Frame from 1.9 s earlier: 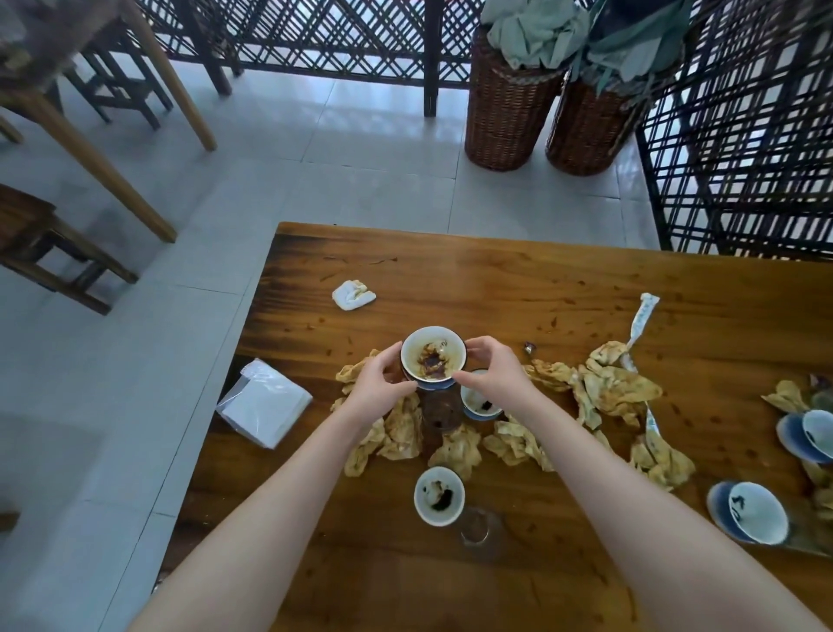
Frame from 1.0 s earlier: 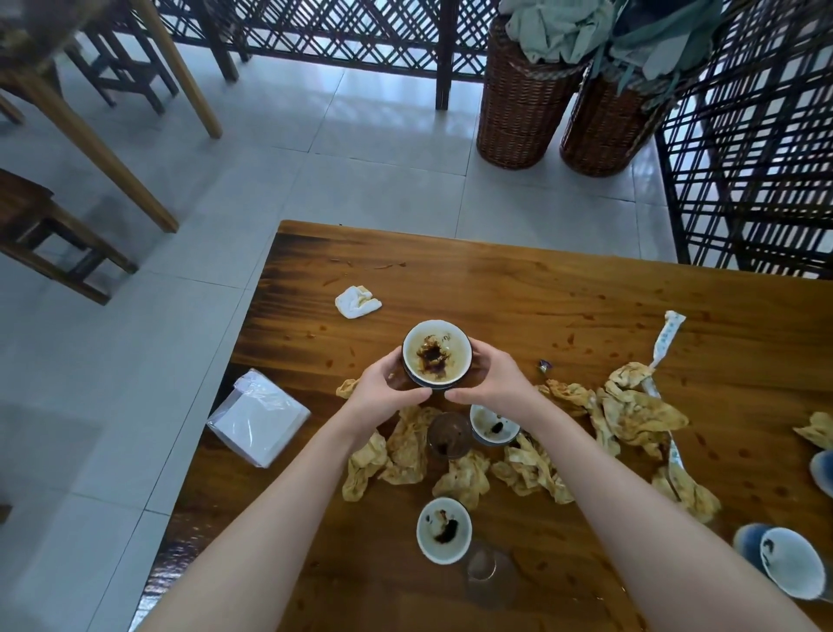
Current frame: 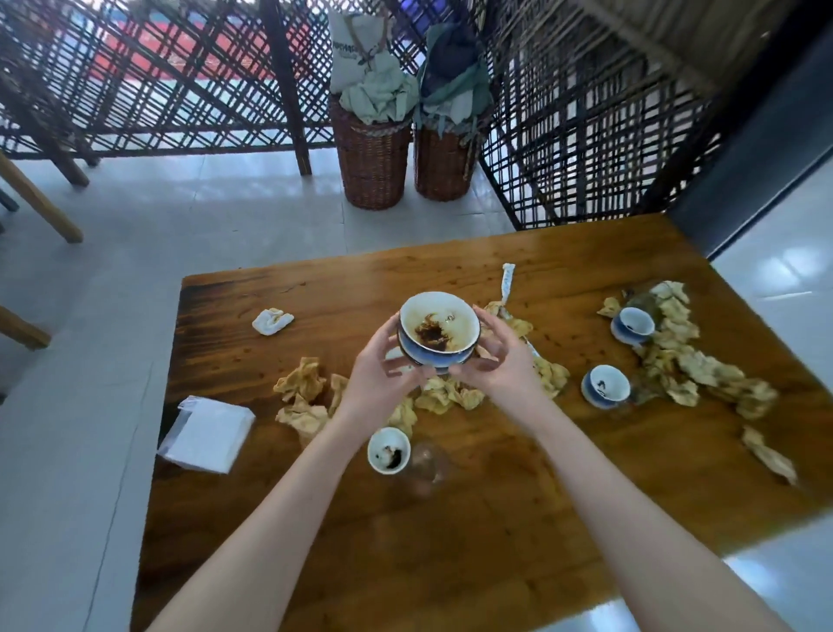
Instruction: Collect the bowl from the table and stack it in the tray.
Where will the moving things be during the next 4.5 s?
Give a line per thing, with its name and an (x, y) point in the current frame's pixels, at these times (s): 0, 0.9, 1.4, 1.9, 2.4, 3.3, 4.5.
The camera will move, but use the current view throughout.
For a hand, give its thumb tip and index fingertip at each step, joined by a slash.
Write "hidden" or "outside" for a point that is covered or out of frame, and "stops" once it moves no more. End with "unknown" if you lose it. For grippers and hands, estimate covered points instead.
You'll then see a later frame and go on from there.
stacked dirty blue-and-white bowls: (439, 330) outside outside outside outside outside (743, 330)
left hand: (436, 368)/(408, 311) outside/(818, 422) outside outside outside outside (746, 341)/(734, 328)
right hand: (444, 374)/(466, 313) outside outside outside outside outside (758, 347)/(744, 327)

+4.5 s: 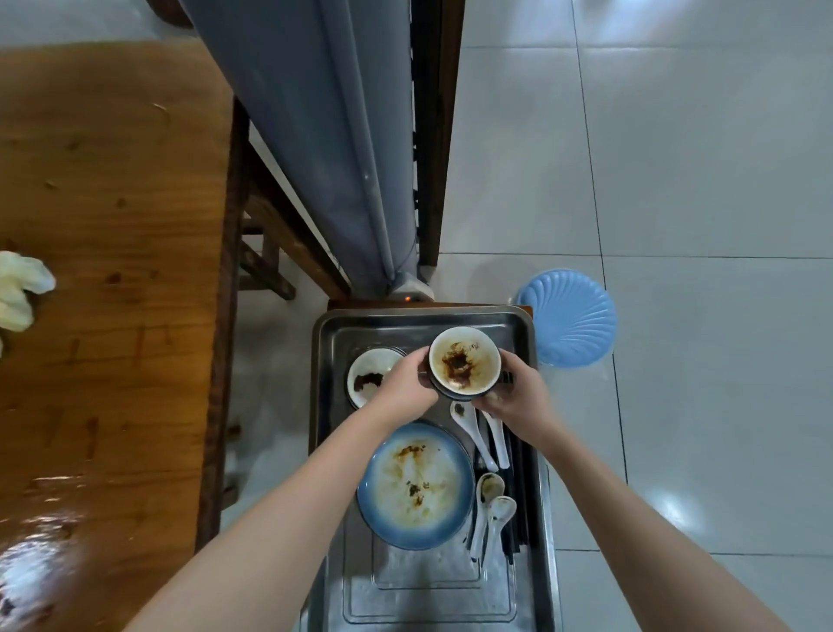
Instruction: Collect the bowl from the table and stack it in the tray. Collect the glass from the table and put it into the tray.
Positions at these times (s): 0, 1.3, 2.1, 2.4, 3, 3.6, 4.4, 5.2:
stacked dirty blue-and-white bowls: (463, 362) (458, 397) stops
left hand: (432, 391)/(445, 353) (449, 429)/(425, 372) outside/(280, 562) outside unknown
right hand: (470, 404)/(478, 355) (491, 441)/(508, 377) outside/(533, 535) outside/(330, 582) unknown

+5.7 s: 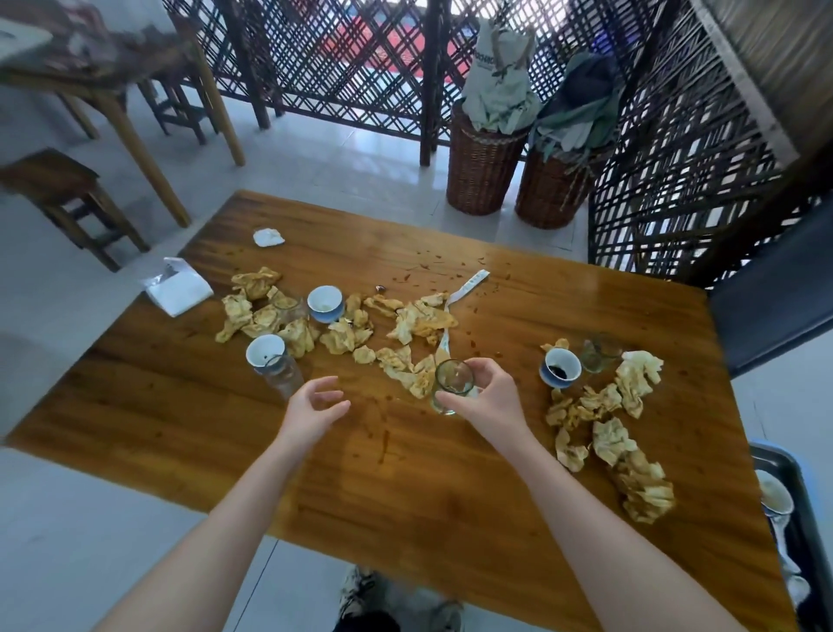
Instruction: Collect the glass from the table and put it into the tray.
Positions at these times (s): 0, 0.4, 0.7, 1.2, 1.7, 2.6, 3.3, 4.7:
green-tinted drinking glass: (453, 384) (383, 364) (384, 370) (433, 403) (531, 450) outside outside outside
clear drinking glass: (282, 374) (282, 374) (288, 376) (298, 365) (416, 370) (774, 579) outside outside
left hand: (348, 401)/(339, 380) (282, 396)/(257, 377) (300, 390)/(277, 361) (313, 372)/(289, 349) (441, 389)/(421, 354) outside/(795, 559) outside outside/(788, 623)
right hand: (432, 397)/(458, 364) (360, 374)/(389, 344) (361, 380)/(387, 354) (409, 407)/(442, 385) (502, 455)/(543, 434) outside outside outside

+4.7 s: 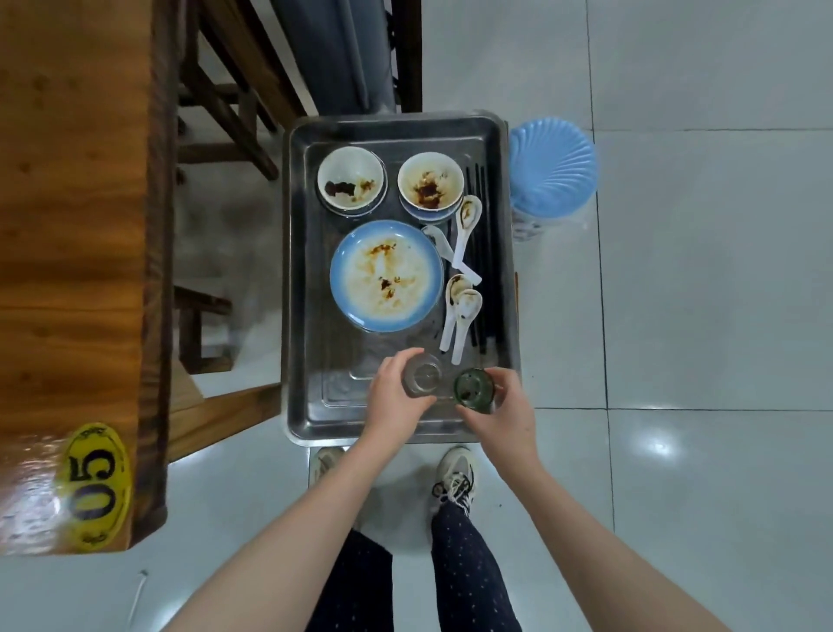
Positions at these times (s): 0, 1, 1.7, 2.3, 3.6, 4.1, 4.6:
green-tinted drinking glass: (474, 388) (469, 357) (469, 366) (469, 366) hidden hidden hidden
clear drinking glass: (422, 375) (429, 360) (429, 369) (429, 369) hidden hidden hidden
left hand: (438, 397)/(425, 353) (451, 378)/(420, 325) (392, 399)/(362, 328) outside outside outside outside
right hand: (455, 409)/(476, 378) (452, 383)/(480, 336) (506, 403)/(527, 343) (392, 370)/(410, 247) outside outside outside

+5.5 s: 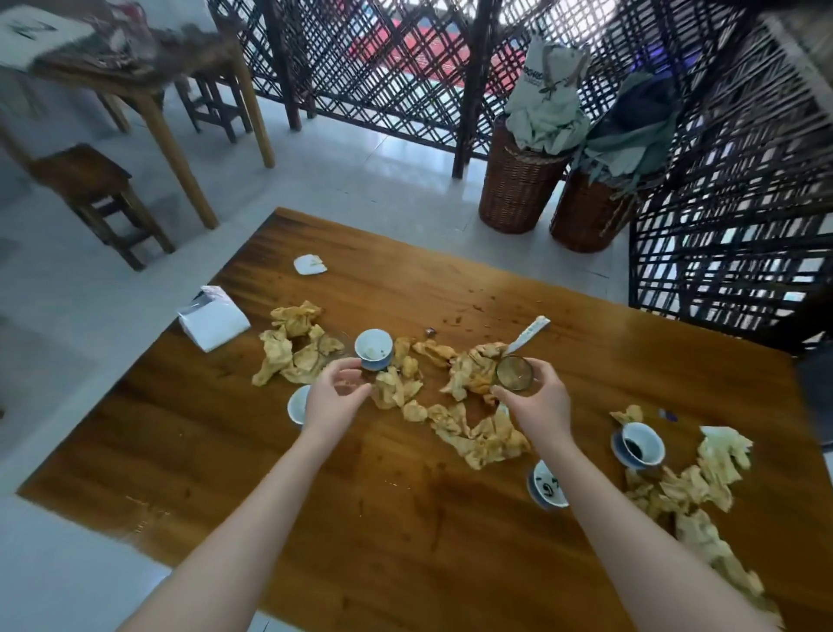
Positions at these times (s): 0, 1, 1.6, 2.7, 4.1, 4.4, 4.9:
green-tinted drinking glass: (513, 375) (466, 375) (579, 442) outside outside outside outside
clear drinking glass: (345, 374) (334, 335) (486, 383) outside outside outside outside
left hand: (369, 385)/(362, 363) (356, 346)/(333, 320) (510, 408)/(490, 362) outside outside outside outside
right hand: (492, 387)/(518, 361) (444, 383)/(475, 357) (551, 450)/(590, 421) outside outside outside outside

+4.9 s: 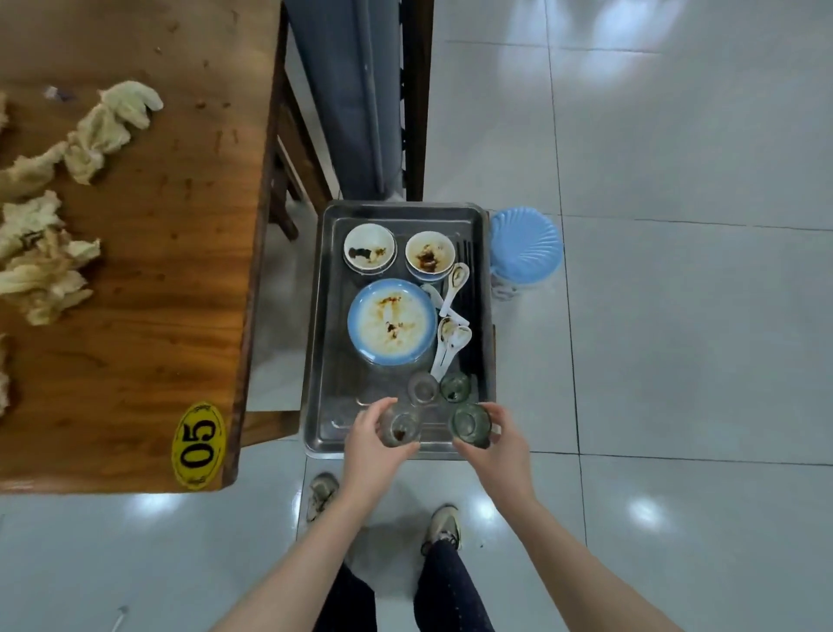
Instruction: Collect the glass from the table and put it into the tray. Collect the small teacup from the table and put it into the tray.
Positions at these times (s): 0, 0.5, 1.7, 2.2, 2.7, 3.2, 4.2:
clear drinking glass: (400, 425) (419, 423) (425, 420) (425, 420) (425, 420) hidden hidden
left hand: (420, 446)/(401, 401) (439, 441)/(416, 406) (411, 442)/(395, 399) (294, 417)/(272, 352) outside outside outside
right hand: (452, 445)/(471, 412) (440, 440)/(457, 410) (473, 442)/(487, 405) (465, 374)/(471, 314) (40, 316)/(28, 230) outside outside

